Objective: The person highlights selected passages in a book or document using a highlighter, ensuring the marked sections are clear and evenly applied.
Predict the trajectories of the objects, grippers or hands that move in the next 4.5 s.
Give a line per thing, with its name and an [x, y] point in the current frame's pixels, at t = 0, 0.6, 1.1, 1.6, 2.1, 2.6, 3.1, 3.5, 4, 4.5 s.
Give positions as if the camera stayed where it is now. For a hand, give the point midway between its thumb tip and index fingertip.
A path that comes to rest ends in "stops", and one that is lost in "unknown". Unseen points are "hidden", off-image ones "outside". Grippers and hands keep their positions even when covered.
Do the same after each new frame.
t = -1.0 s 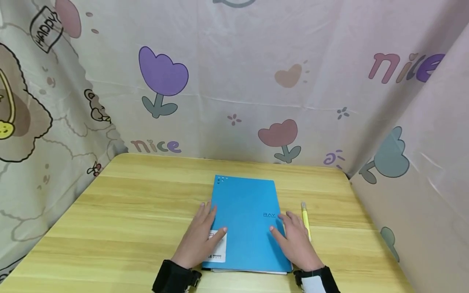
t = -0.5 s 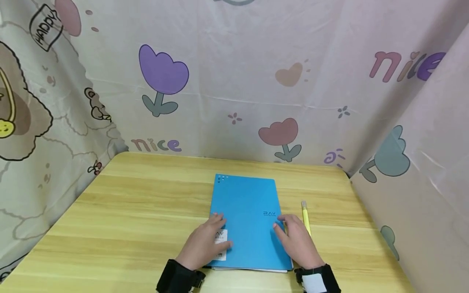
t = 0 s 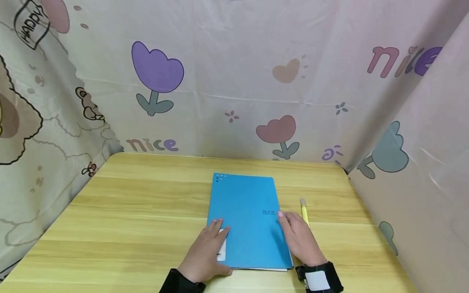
blue folder with printed pages: [245, 221] [242, 216] [206, 214] [207, 220] stops
left hand: [227, 252] [207, 246] [170, 236] unknown
right hand: [276, 214] [304, 209] [297, 209] [294, 210] [292, 210] [289, 211] [287, 211] [286, 212] [288, 212] [302, 225]

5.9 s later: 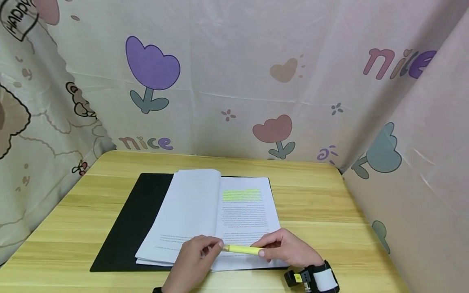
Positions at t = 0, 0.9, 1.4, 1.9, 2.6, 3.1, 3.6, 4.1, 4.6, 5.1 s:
yellow highlighter: [244, 250] [245, 246] [251, 249] [293, 223] [266, 227] [262, 231] [265, 226] [257, 230] [261, 212] [263, 202]
translucent highlighter cap: [225, 247] [227, 248] [233, 252] [234, 267] [235, 287] hidden hidden hidden hidden hidden
left hand: [220, 247] [222, 251] [227, 254] [182, 241] outside [233, 270] [216, 267] stops
right hand: [251, 253] [254, 248] [261, 248] [303, 230] [276, 232] [271, 236] [271, 227] [262, 218] [260, 208] [260, 198]

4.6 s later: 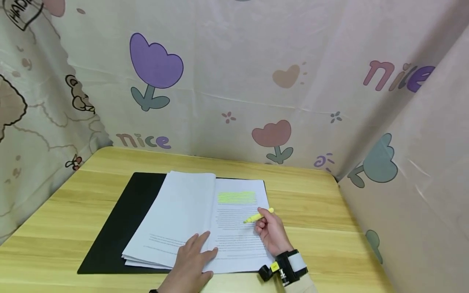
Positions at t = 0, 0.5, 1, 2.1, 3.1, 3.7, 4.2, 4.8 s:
yellow highlighter: [258, 216] [260, 205] [247, 196] [240, 197] [236, 199] [236, 200] [239, 198] [240, 198]
right hand: [256, 212] [257, 201] [243, 194] [231, 199] [227, 201] [226, 203] [230, 200] [232, 198]

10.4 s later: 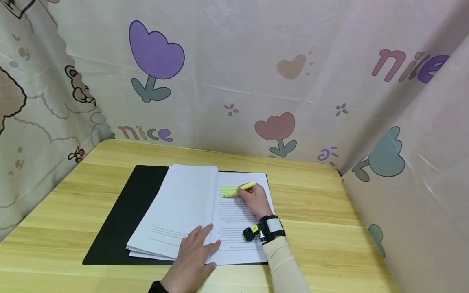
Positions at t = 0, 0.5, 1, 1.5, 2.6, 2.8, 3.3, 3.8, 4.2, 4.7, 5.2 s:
yellow highlighter: [240, 190] [241, 189] [241, 189] [242, 189] [245, 188] [246, 189] [247, 189] [249, 189] stops
right hand: [233, 191] [233, 191] [234, 191] [235, 191] [238, 191] [239, 191] [240, 190] [243, 190] [244, 190] stops

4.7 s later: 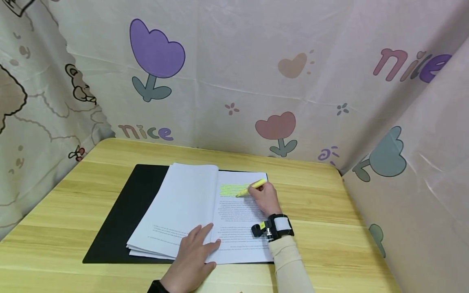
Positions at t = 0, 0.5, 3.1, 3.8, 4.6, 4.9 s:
yellow highlighter: [251, 188] [252, 187] [257, 187] stops
right hand: [245, 189] [247, 189] [251, 190] [253, 190] stops

